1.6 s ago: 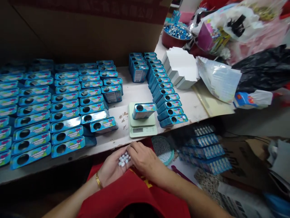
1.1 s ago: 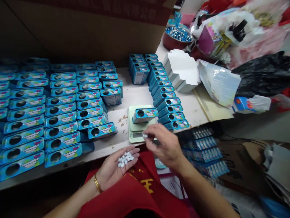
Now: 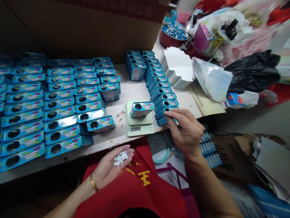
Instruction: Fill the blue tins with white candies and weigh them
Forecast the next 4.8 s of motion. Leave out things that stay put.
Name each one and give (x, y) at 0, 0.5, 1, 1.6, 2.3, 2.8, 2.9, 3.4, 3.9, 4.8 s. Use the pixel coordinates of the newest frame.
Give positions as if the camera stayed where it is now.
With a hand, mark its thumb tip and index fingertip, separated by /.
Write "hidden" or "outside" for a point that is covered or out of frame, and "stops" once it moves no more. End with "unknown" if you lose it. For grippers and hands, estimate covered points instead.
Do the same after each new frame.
blue candy tin: (142, 110) (142, 110) (143, 110) (109, 99) (111, 98) stops
blue candy tin: (138, 71) (138, 71) (138, 71) (138, 71) (134, 69) (139, 101) (140, 113) stops
handful of white candies: (121, 158) (118, 155) (116, 157) (107, 159) (103, 162) (106, 165) (108, 167) (115, 165) (117, 168) (114, 150)
left hand: (123, 150)/(128, 147) (120, 150)/(125, 141) (118, 152)/(123, 143) (110, 152)/(114, 144) (106, 154)/(109, 148) (109, 158)/(113, 150) (111, 160)/(115, 151) (119, 152)/(122, 153) (122, 154)/(124, 156) (116, 139)/(124, 135)
right hand: (169, 118)/(164, 114) (158, 112)/(149, 105) (151, 112)/(147, 100) (114, 99)/(109, 90) (134, 68)/(133, 69) (143, 99)/(142, 99) (143, 109)/(143, 109) (122, 167)/(119, 161) (126, 168)/(123, 164) (141, 113)/(134, 109)

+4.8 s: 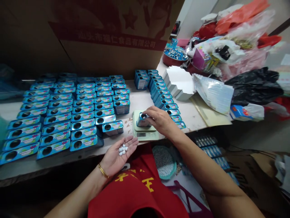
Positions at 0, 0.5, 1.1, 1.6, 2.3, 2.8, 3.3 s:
handful of white candies: (123, 150) (126, 163) (128, 161) (126, 162) hidden hidden (127, 165)
left hand: (126, 139)/(132, 137) (130, 149)/(138, 147) (131, 147)/(138, 147) (129, 148)/(137, 147) (129, 149)/(139, 149) (132, 152)/(138, 152) (130, 152)/(134, 154)
right hand: (147, 118)/(141, 114) (131, 168)/(126, 161) (144, 148)/(139, 144) (147, 116)/(143, 114) (130, 171)/(128, 169) (130, 169)/(130, 168) (148, 118)/(145, 116)

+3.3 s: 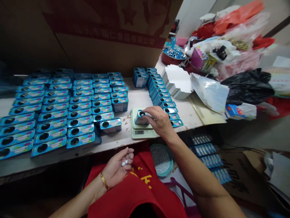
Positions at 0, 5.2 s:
right hand: (146, 115)/(143, 113) (146, 78)/(144, 79)

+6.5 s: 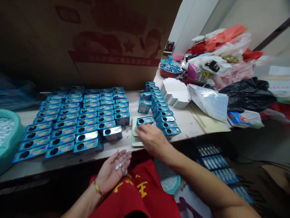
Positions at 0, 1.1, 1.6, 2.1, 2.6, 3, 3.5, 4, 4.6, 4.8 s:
blue candy tin: (145, 122) (145, 122) (145, 122) (144, 123) (143, 124) (118, 143) (109, 141) stops
blue candy tin: (145, 107) (145, 107) (145, 107) (145, 107) (145, 107) (145, 107) (143, 108) (142, 122) (144, 124) (144, 124)
left hand: (121, 153)/(126, 151) (118, 157)/(123, 155) (119, 158)/(125, 156) (119, 159)/(124, 156) (116, 164)/(121, 161) (110, 166)/(116, 162) (110, 157)/(112, 155) (115, 158)/(118, 155) (117, 159)/(120, 155) (119, 158)/(122, 155)
right hand: (137, 139)/(135, 138) (152, 122)/(148, 121) (143, 119)/(140, 119) (149, 123)/(148, 113) (146, 127)/(143, 115) (123, 147)/(117, 137) (142, 108)/(142, 101) (147, 121)/(143, 113) (164, 110)/(160, 108) (167, 112)/(163, 110)

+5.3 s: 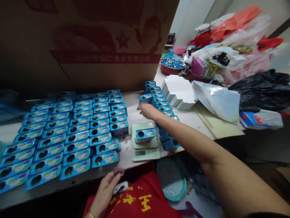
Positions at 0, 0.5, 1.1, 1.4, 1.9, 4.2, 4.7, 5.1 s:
handful of white candies: hidden hidden hidden hidden hidden hidden (132, 190) (132, 199)
right hand: (141, 113)/(138, 111) (134, 113)/(134, 112) (146, 131)/(143, 133) (139, 119)/(136, 120) (132, 122)/(131, 120) (136, 213)/(129, 205) (141, 199)/(134, 191) (137, 205)/(132, 196)

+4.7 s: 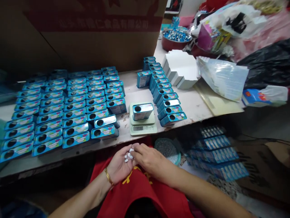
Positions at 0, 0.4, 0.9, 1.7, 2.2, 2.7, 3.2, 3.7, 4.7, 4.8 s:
blue candy tin: (143, 111) (143, 111) (143, 111) (143, 111) (143, 111) (143, 111) (143, 111) (139, 112) (124, 78) (124, 78)
handful of white candies: (129, 156) (129, 163) (131, 159) (126, 159) (127, 159) (125, 158) (127, 163) (123, 160) (119, 154) (119, 154)
left hand: (133, 147)/(135, 146) (137, 151)/(140, 154) (134, 151)/(137, 152) (130, 149)/(135, 148) (131, 151)/(136, 148) (128, 151)/(132, 143) (133, 159)/(138, 150) (127, 155)/(131, 147) (124, 147)/(127, 142) (124, 148)/(128, 143)
right hand: (136, 162)/(131, 156) (134, 167)/(130, 161) (139, 159)/(134, 157) (155, 113)/(148, 110) (156, 114)/(152, 107) (133, 151)/(127, 148) (136, 153)/(135, 156) (142, 111)/(138, 103) (143, 78)/(139, 73) (143, 81)/(139, 76)

